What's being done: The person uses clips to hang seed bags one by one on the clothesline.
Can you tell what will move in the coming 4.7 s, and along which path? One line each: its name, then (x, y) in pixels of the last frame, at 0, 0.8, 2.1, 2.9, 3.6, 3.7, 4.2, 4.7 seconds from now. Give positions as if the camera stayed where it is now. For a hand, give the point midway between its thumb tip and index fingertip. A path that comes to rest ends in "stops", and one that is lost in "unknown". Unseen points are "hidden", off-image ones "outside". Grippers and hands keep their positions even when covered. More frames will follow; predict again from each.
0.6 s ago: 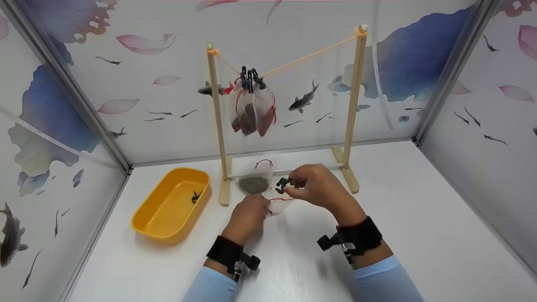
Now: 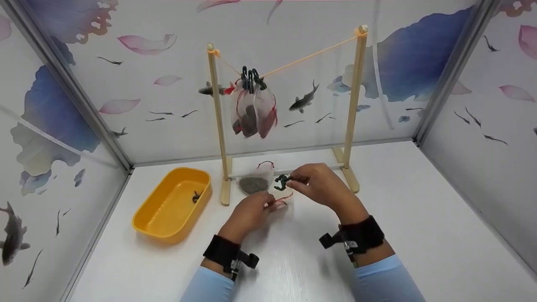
white mesh seed bag with red drawstring: (279, 205) (244, 178) (226, 97) (233, 108) stops
dark green clip: (282, 182) (287, 169) (236, 70) (241, 78) stops
yellow plastic tray: (173, 205) (173, 205) (173, 205) (173, 205) (173, 205) (173, 205) (160, 202) (163, 205)
left hand: (280, 208) (244, 169) (229, 79) (223, 118) (214, 188) (214, 190) (210, 197) (193, 208)
right hand: (292, 185) (298, 168) (244, 65) (273, 94) (257, 199) (252, 206) (252, 212) (252, 213)

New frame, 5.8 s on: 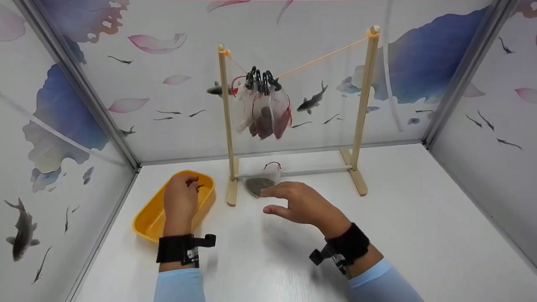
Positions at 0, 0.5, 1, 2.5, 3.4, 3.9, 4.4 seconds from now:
mesh bag of gray-green seeds: (261, 182) (261, 182) (261, 182) (266, 176) (249, 175) (231, 140) (218, 103)
dark green clip: hidden (251, 183) (266, 190) (294, 170) (289, 175) (289, 154) (265, 61)
left hand: (202, 182) (257, 177) (272, 183) (281, 183) (247, 166) (228, 123) (218, 84)
right hand: (266, 204) (281, 183) (280, 189) (302, 172) (299, 172) (300, 149) (277, 58)

